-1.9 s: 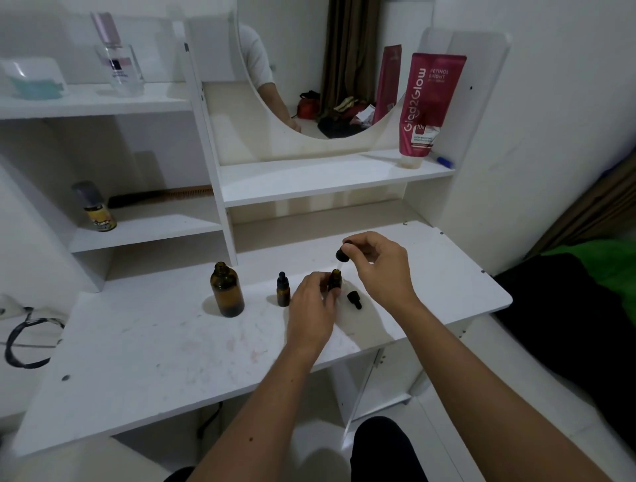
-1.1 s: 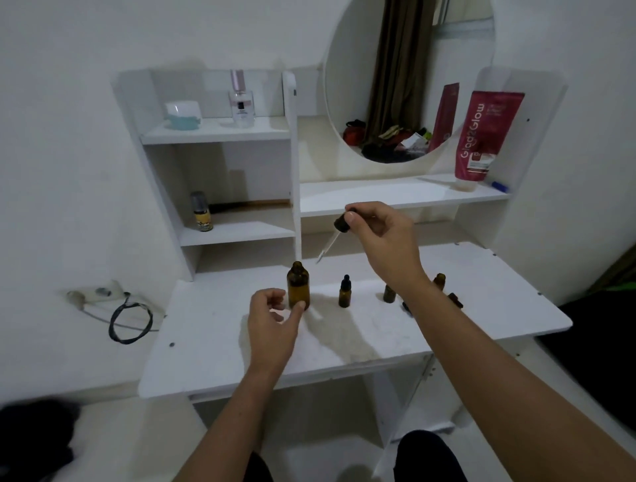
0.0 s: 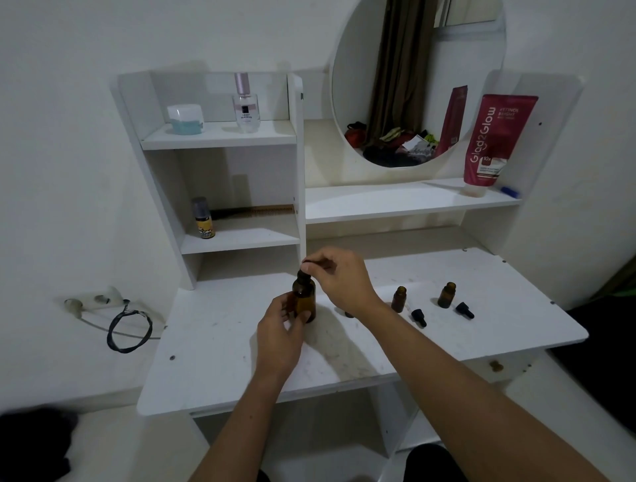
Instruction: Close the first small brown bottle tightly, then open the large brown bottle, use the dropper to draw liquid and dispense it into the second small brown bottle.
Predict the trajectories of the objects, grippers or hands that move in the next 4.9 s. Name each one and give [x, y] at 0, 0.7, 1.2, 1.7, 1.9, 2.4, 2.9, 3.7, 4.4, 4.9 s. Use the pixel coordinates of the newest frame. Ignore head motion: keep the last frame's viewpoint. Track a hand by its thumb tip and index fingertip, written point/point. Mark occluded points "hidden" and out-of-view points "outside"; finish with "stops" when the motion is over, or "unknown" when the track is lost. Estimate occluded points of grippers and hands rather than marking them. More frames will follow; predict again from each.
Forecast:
large glass dropper with black cap: [304, 273] [311, 250] [385, 240] [434, 255] [432, 257] [411, 276] [410, 273] [406, 260] [328, 234] [312, 238]
left hand: [304, 312]/[295, 295] [306, 313]/[292, 295] [330, 322]/[307, 313] [403, 320]/[386, 296] [409, 306]/[389, 287] [401, 301]/[398, 290] [400, 299]/[397, 289] [390, 331]/[377, 315] [314, 315]/[292, 295] [306, 311]/[294, 298]
right hand: [306, 267]/[306, 263] [316, 243]/[317, 236] [393, 234]/[393, 225] [444, 248]/[443, 242] [441, 252]/[440, 245] [416, 270]/[414, 272] [415, 268]/[412, 268] [414, 255]/[413, 246] [338, 227]/[335, 217] [318, 232]/[316, 222]

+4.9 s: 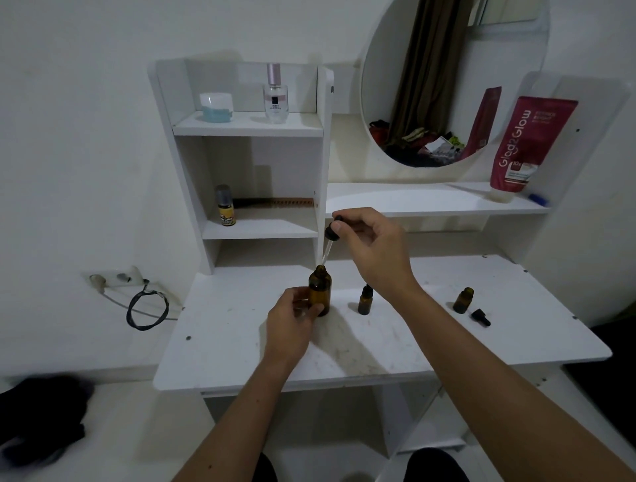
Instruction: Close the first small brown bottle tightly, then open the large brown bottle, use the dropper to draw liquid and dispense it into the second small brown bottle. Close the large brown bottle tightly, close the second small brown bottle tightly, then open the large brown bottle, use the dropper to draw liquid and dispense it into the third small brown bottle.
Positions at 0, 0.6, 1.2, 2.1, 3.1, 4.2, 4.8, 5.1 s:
large glass dropper with black cap: [333, 232] [322, 260] stops
small black dropper cap: [433, 320] [433, 320] [440, 322] [452, 325] [435, 281] [417, 291] stops
left hand: [320, 304]/[308, 290] [319, 306]/[308, 291] [329, 312]/[306, 300] [425, 319]/[403, 289] [417, 306]/[415, 293] stops
right hand: [339, 226]/[337, 216] [327, 255]/[326, 247] [396, 288]/[396, 277] [456, 335]/[459, 331] [447, 282]/[441, 271] [426, 290]/[420, 277] [429, 291]/[421, 273] [423, 290]/[419, 277]

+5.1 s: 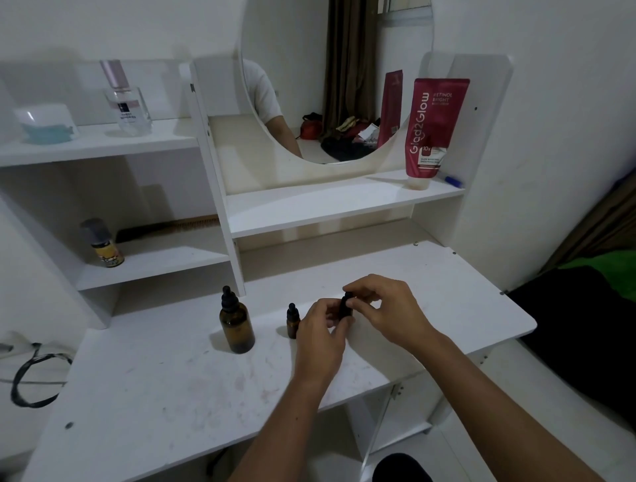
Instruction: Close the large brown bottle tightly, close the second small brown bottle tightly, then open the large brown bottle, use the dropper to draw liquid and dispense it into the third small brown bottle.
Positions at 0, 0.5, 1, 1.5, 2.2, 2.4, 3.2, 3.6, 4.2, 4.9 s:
large glass dropper with black cap: [229, 297] [229, 297] [229, 297] [229, 297] [230, 298] [230, 297] [369, 256] [447, 255] [416, 268] [409, 272]
left hand: [349, 315]/[346, 304] [348, 315]/[344, 306] [346, 327]/[333, 306] [255, 354]/[228, 347] [247, 336]/[232, 322] [247, 336]/[231, 322] [310, 360]/[272, 342] [418, 336]/[387, 303] [403, 302]/[399, 291] [394, 302]/[395, 291]
right hand: [352, 299]/[346, 286] [353, 299]/[344, 289] [350, 300]/[346, 279] [253, 303]/[251, 283] [234, 293]/[235, 297] [234, 294]/[236, 292] [378, 252]/[376, 239] [454, 250]/[452, 241] [421, 264]/[418, 260] [414, 266]/[414, 272]

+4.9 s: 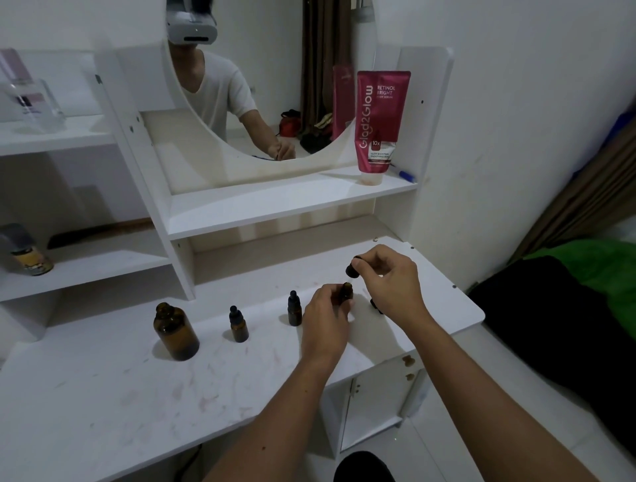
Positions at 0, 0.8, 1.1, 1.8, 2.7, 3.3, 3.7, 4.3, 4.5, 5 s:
large glass dropper with black cap: [354, 269] [311, 260] [217, 269] [155, 269] [161, 305] [161, 306] [151, 278] [330, 241] [381, 241] [363, 257]
left hand: [345, 299]/[346, 289] [300, 347]/[293, 330] [203, 364]/[181, 348] [185, 346]/[166, 328] [186, 346]/[168, 328] [186, 345]/[165, 329] [189, 347]/[163, 328] [313, 357]/[298, 337] [354, 335]/[336, 304] [351, 300]/[341, 285]
right hand: [360, 263]/[359, 269] [321, 254]/[319, 247] [230, 259]/[225, 249] [168, 261]/[160, 254] [168, 296]/[169, 299] [166, 296]/[166, 299] [161, 270]/[157, 261] [341, 235]/[339, 223] [389, 235]/[387, 227] [370, 254]/[367, 247]

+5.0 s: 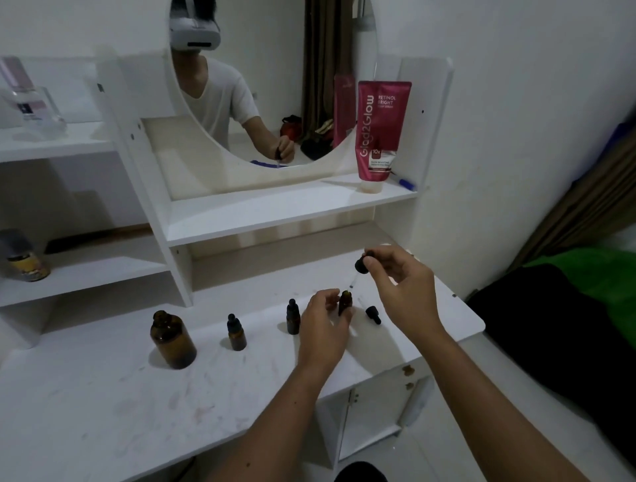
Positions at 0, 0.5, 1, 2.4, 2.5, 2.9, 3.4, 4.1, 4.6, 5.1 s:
large glass dropper with black cap: [363, 264] [351, 276] [347, 275] [199, 274] [183, 272] [151, 269] [161, 311] [152, 277] [244, 271] [374, 255]
left hand: [351, 308]/[341, 292] [348, 306]/[345, 295] [345, 304]/[344, 295] [189, 373]/[182, 358] [176, 368]/[158, 356] [180, 353]/[159, 336] [181, 353]/[163, 335] [184, 355]/[159, 337] [262, 365]/[234, 348] [355, 339]/[334, 310]
right hand: [370, 261]/[367, 255] [359, 272]/[353, 272] [354, 271]/[346, 272] [206, 265]/[204, 253] [192, 263]/[187, 251] [162, 262]/[152, 250] [165, 302]/[163, 300] [162, 270]/[153, 259] [255, 267]/[251, 254] [382, 252]/[378, 243]

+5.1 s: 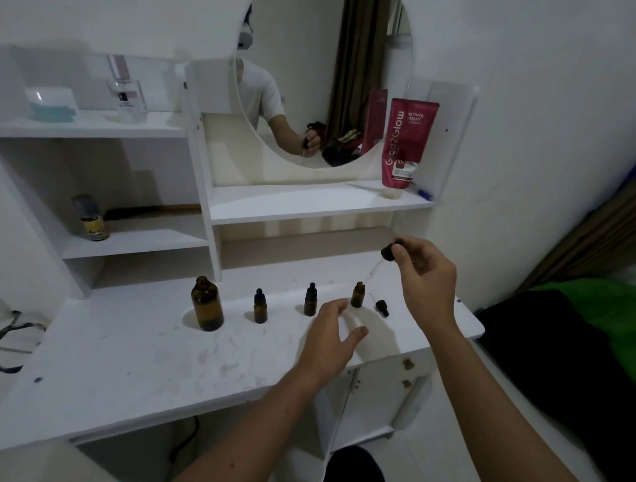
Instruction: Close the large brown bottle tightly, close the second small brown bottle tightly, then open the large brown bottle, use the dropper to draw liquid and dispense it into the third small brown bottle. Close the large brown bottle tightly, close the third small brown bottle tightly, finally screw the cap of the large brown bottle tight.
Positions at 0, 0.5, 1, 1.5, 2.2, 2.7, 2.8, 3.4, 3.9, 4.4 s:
large glass dropper with black cap: [390, 251] [384, 251] [366, 270] [366, 270] [369, 250] [250, 243] [230, 242] [199, 245] [200, 277] [199, 278]
left hand: [364, 326]/[347, 299] [362, 302]/[348, 282] [356, 301]/[357, 290] [357, 301]/[356, 289] [347, 317]/[341, 297] [235, 334]/[226, 324] [216, 331]/[199, 321] [205, 319]/[195, 301] [206, 319]/[195, 302] [209, 322]/[191, 304]
right hand: [397, 249]/[394, 241] [391, 250]/[389, 243] [372, 266]/[368, 266] [373, 267]/[368, 266] [376, 249]/[374, 240] [260, 239]/[259, 227] [241, 238]/[238, 226] [209, 240]/[207, 231] [203, 273]/[204, 261] [225, 273]/[228, 257]

